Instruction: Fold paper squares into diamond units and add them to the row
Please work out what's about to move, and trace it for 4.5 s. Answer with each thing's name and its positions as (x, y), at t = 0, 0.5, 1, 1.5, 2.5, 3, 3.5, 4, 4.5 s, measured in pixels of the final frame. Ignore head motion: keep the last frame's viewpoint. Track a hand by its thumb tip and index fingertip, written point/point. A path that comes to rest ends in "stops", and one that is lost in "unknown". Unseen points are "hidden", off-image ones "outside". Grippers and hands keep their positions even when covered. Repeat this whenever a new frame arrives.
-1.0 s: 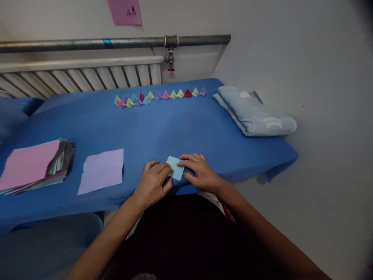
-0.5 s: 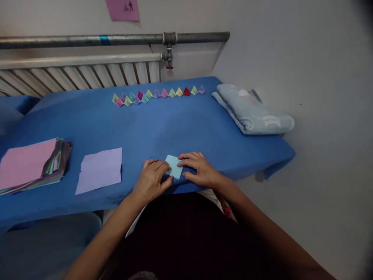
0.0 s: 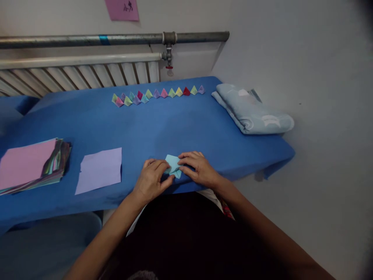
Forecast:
left hand: (173, 174)/(172, 168) (166, 169)/(168, 168) (164, 166)/(164, 168) (163, 165)/(162, 169) (160, 170)/(172, 166) (167, 174)/(171, 168) (167, 171)/(170, 167) (167, 172)/(169, 168) (165, 167)/(165, 168)
right hand: (180, 167)/(177, 166) (183, 164)/(178, 162) (181, 159)/(181, 162) (178, 158)/(182, 161) (179, 158)/(183, 160) (184, 159)/(183, 158) (179, 170)/(174, 167) (174, 165)/(172, 167) (173, 163)/(173, 166)

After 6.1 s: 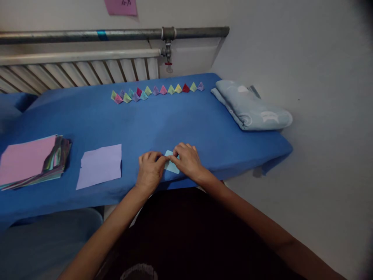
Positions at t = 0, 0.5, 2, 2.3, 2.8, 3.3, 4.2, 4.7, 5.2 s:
light blue origami paper: (171, 163) (172, 162) (174, 149) (173, 152) (170, 162) (172, 161) (172, 160) (173, 160) (170, 159)
left hand: (165, 160)/(167, 159) (163, 168)/(172, 164) (173, 155)/(165, 157) (168, 153)/(166, 154) (164, 166)/(168, 165) (164, 166)/(166, 166) (165, 159)/(164, 159) (165, 167)/(172, 163) (163, 169)/(169, 163)
right hand: (169, 154)/(174, 158) (167, 148)/(174, 151) (173, 151)/(171, 151) (175, 152)/(173, 156) (176, 167)/(170, 164) (181, 164)/(180, 165) (181, 158)/(183, 163) (181, 159)/(181, 162) (177, 167)/(168, 162)

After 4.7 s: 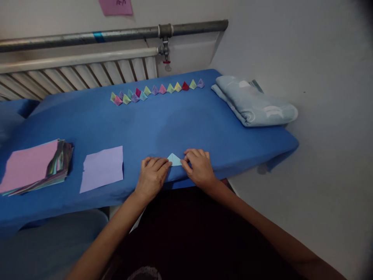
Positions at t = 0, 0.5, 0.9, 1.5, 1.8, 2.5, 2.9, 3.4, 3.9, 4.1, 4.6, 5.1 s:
light blue origami paper: (174, 160) (172, 159) (172, 160) (171, 160) (171, 160) (179, 161) (179, 161) (181, 162) (176, 155) (171, 149) (175, 142) (173, 145)
left hand: (167, 167)/(173, 163) (165, 169)/(171, 164) (159, 174)/(169, 165) (162, 174)/(172, 164) (165, 173)/(172, 164) (175, 163)/(173, 163) (177, 163)/(172, 161) (175, 163)/(175, 162) (168, 157)/(170, 160) (164, 151)/(166, 152) (171, 150)/(172, 150) (169, 148)/(169, 149)
right hand: (183, 159)/(183, 162) (179, 167)/(170, 162) (178, 166)/(170, 160) (174, 170)/(171, 160) (172, 170)/(170, 158) (190, 151)/(183, 150) (190, 152)/(184, 151) (189, 153)/(184, 152) (190, 152)/(185, 152) (185, 155)/(183, 154) (175, 149)/(175, 149) (176, 150)/(173, 150)

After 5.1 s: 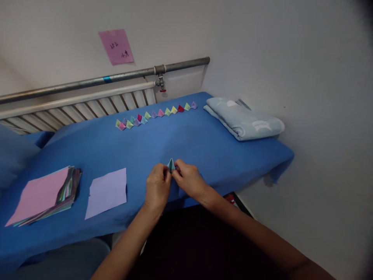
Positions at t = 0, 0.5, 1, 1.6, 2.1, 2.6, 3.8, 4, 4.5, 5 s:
light blue origami paper: (171, 165) (169, 164) (172, 164) (171, 166) (168, 167) (167, 174) (166, 175) (166, 175) (166, 178) (167, 186)
left hand: (168, 169)/(169, 169) (169, 163)/(169, 163) (170, 163)/(170, 161) (167, 166)/(167, 162) (167, 167)/(163, 164) (166, 166)/(164, 165) (163, 166)/(162, 173) (162, 166)/(161, 174) (166, 169)/(162, 176) (171, 177)/(168, 182)
right hand: (175, 169)/(172, 169) (175, 168)/(172, 170) (177, 165)/(173, 165) (176, 164)/(173, 161) (174, 165)/(173, 167) (171, 170)/(172, 165) (166, 182)/(167, 185) (166, 181)/(169, 185) (177, 177)/(178, 179) (174, 191)/(167, 190)

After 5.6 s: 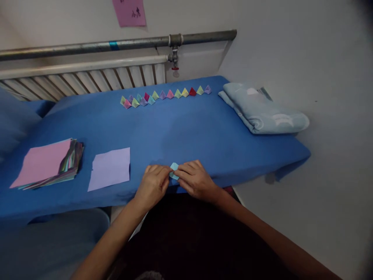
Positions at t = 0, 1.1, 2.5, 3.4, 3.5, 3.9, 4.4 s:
left hand: (167, 175)/(174, 172) (170, 176)/(173, 173) (170, 175)/(177, 173) (173, 170)/(176, 171) (174, 169)/(175, 171) (172, 168)/(173, 163) (172, 166)/(172, 163)
right hand: (179, 179)/(173, 175) (183, 174)/(178, 172) (183, 174)/(179, 171) (182, 169)/(181, 171) (182, 168)/(181, 171) stops

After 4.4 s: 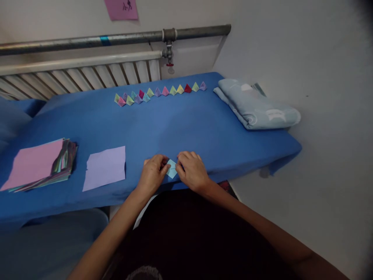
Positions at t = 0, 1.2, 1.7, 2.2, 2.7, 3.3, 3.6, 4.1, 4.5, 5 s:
light blue origami paper: (171, 169) (174, 167) (174, 168) (172, 169) (169, 168) (176, 157) (177, 160) (174, 162) (173, 167) (172, 168)
left hand: (168, 163)/(168, 160) (165, 173)/(173, 167) (171, 166)/(171, 168) (168, 163)/(172, 161) (166, 165)/(167, 161) (171, 158)/(167, 158) (173, 162)/(168, 161) (169, 163)/(171, 163) (168, 169)/(173, 167) (168, 172)/(173, 171)
right hand: (178, 163)/(178, 166) (180, 163)/(181, 166) (180, 163)/(182, 165) (184, 162)/(185, 164) (186, 159)/(187, 161) (176, 161)/(175, 160) (177, 162)/(176, 165) (178, 163)/(175, 164) (179, 171)/(170, 169) (181, 175)/(173, 171)

